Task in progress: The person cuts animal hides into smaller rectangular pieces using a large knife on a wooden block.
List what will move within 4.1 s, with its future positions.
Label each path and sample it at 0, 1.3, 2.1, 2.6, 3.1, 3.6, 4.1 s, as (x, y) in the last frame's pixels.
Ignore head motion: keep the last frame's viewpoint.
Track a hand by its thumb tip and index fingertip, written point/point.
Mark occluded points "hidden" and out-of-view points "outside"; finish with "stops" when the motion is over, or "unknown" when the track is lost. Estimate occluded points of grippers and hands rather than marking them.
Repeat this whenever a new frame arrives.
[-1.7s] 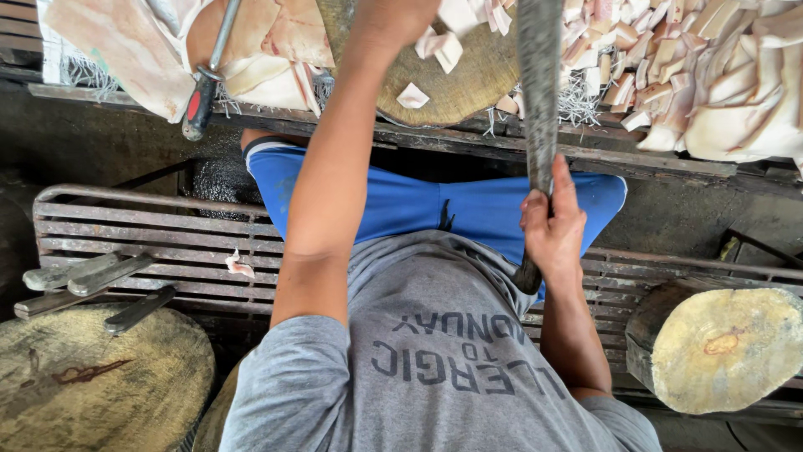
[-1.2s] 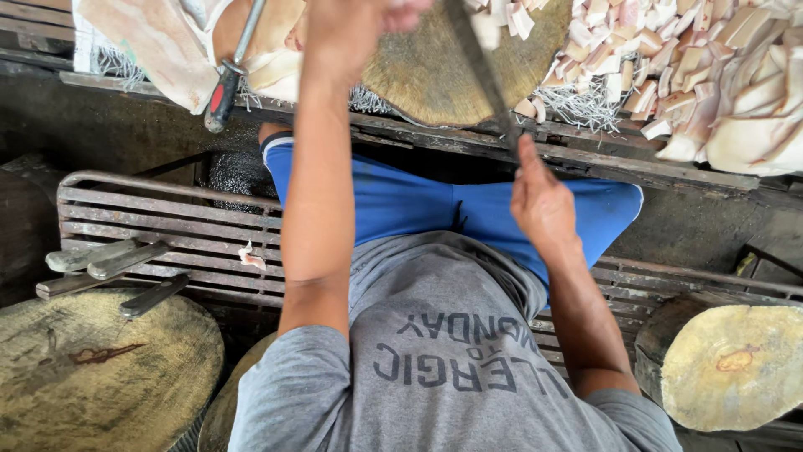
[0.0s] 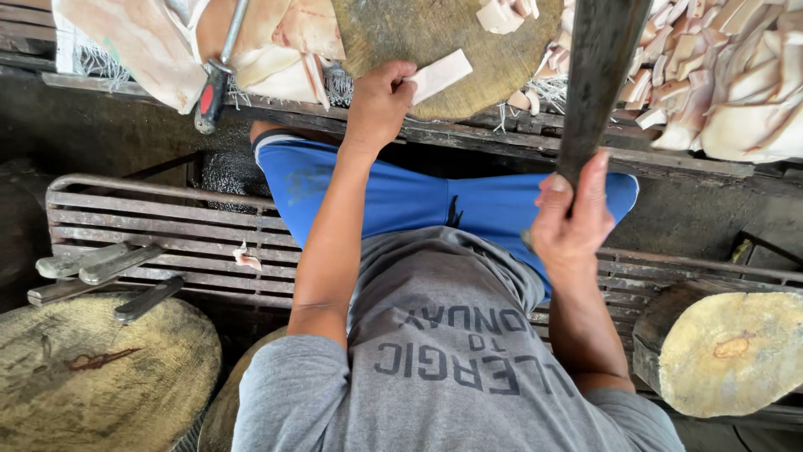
large knife: (590, 94) (473, 87) (638, 21) (467, 51) (311, 30) (300, 31) (422, 17)
pale hide sheet: (141, 48) (141, 48) (141, 48) (141, 48) (141, 48) (132, 38) (145, 25)
left hand: (411, 83)/(411, 67) (417, 96)/(415, 87) (422, 71)/(416, 61) (330, 13)/outside (170, 32)/(110, 45) (141, 50)/(129, 46) (200, 54)/(155, 57)
right hand: (547, 181)/(580, 149) (507, 190)/(515, 149) (632, 63)/(657, 20) (480, 117)/(493, 71) (355, 102)/(348, 51) (347, 105)/(337, 58) (436, 87)/(447, 34)

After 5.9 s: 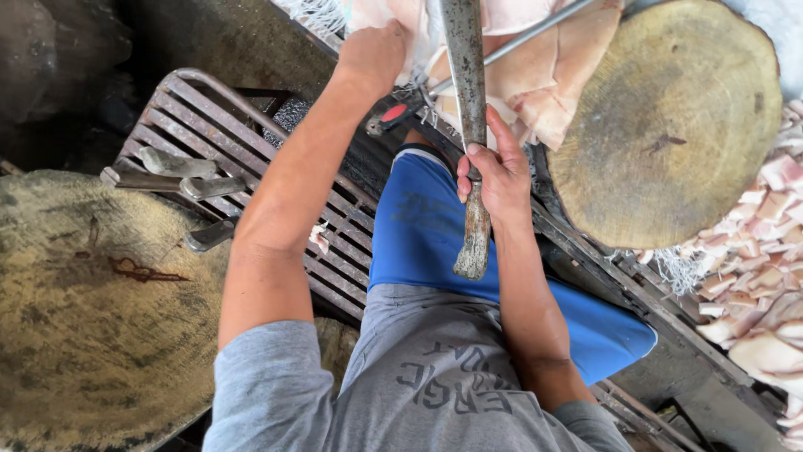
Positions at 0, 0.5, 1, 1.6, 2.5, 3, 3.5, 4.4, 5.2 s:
large knife: (469, 94) (554, 133) (628, 208) (701, 300) (664, 263) (645, 245) (680, 277) (665, 252) (679, 288)
pale hide sheet: (399, 23) (428, 50) (494, 114) (649, 226) (643, 225) (639, 219) (632, 220) (671, 227) (671, 227)
right hand: (472, 148)/(486, 103) (541, 203)/(567, 159) (595, 264)/(633, 229) (645, 354)/(688, 339) (675, 364)/(701, 354) (608, 309)/(650, 290) (646, 324)/(693, 309) (633, 307)/(673, 289) (636, 348)/(672, 331)

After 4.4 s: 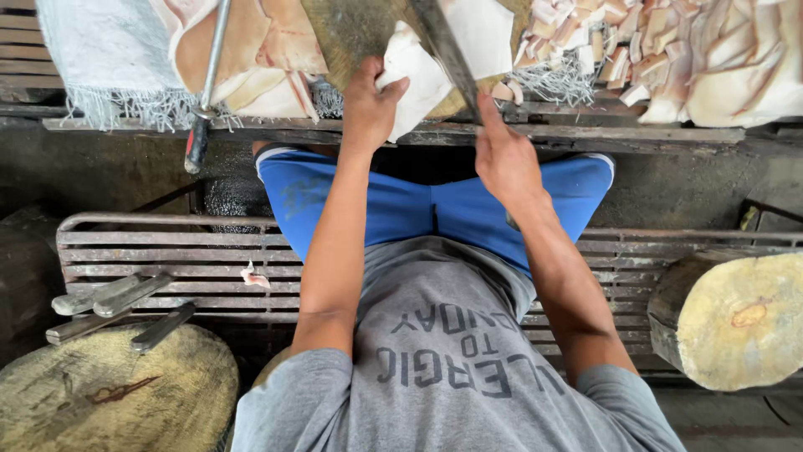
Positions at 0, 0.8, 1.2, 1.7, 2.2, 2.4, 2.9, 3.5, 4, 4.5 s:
large knife: (455, 63) (504, 83) (462, 85) (423, 88) (409, 87) (411, 93) (420, 92) (258, 252) (243, 314) (246, 303)
white rectangular hide piece: (414, 82) (429, 72) (422, 67) (438, 60) (432, 63) (431, 61) (458, 61) stops
small hide scrap: hidden hidden hidden hidden hidden hidden (390, 60) (244, 277) (258, 312) (258, 308)
left hand: (408, 78)/(396, 67) (413, 83)/(402, 73) (397, 39)/(391, 19) (374, 43)/(370, 37) (371, 41)/(367, 35) (373, 40)/(368, 35) (385, 59)/(381, 53) (236, 277)/(232, 274) (266, 320)/(257, 320) (251, 307)/(249, 307)
right hand: (486, 134)/(491, 89) (520, 170)/(531, 128) (482, 160)/(490, 114) (445, 152)/(447, 107) (436, 155)/(440, 108) (443, 170)/(447, 124) (445, 160)/(446, 113) (330, 253)/(298, 234) (300, 300)/(274, 291) (302, 294)/(274, 283)

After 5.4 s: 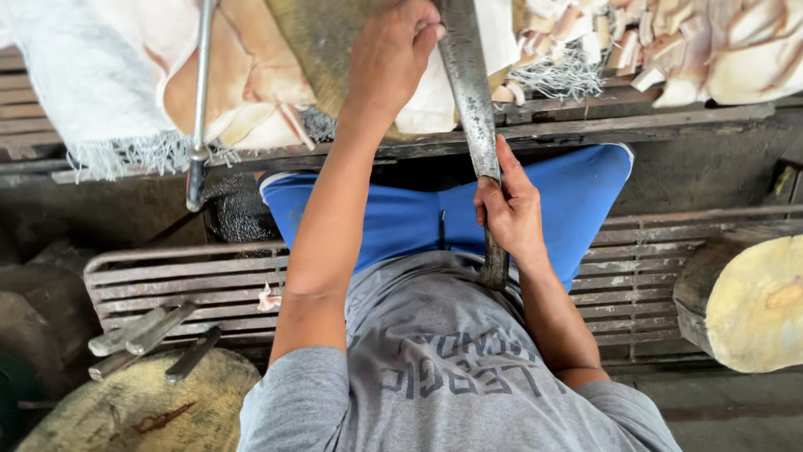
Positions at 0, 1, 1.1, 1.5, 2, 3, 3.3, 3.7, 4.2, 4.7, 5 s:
large knife: (473, 100) (427, 79) (404, 84) (377, 90) (382, 114) (223, 376) (224, 372) (229, 314) (390, 144) (455, 117) (461, 107)
pale hide sheet: (497, 35) (497, 35) (497, 35) (497, 35) (497, 35) (497, 35) (497, 35) (497, 35) (497, 35) (360, 107) (357, 64)
small hide scrap: (438, 30) (364, 23) (356, 27) (355, 45) (350, 49) (220, 378) (225, 372) (224, 352) (249, 366) stops
left hand: (433, 31)/(425, 17) (356, 38)/(347, 21) (349, 44)/(339, 30) (347, 60)/(338, 48) (346, 65)/(333, 51) (237, 373)/(226, 378) (236, 368)/(230, 374) (233, 338)/(222, 344) (324, 135)/(296, 116) (335, 88)/(312, 76) (411, 137)/(371, 79)
right hand: (483, 183)/(496, 137) (447, 148)/(453, 101) (431, 153)/(433, 108) (401, 149)/(399, 100) (422, 188)/(422, 145) (278, 351)/(247, 348) (276, 347)/(248, 343) (290, 311)/(259, 296) (429, 210)/(422, 164) (476, 196)/(487, 154) (476, 191)/(488, 149)

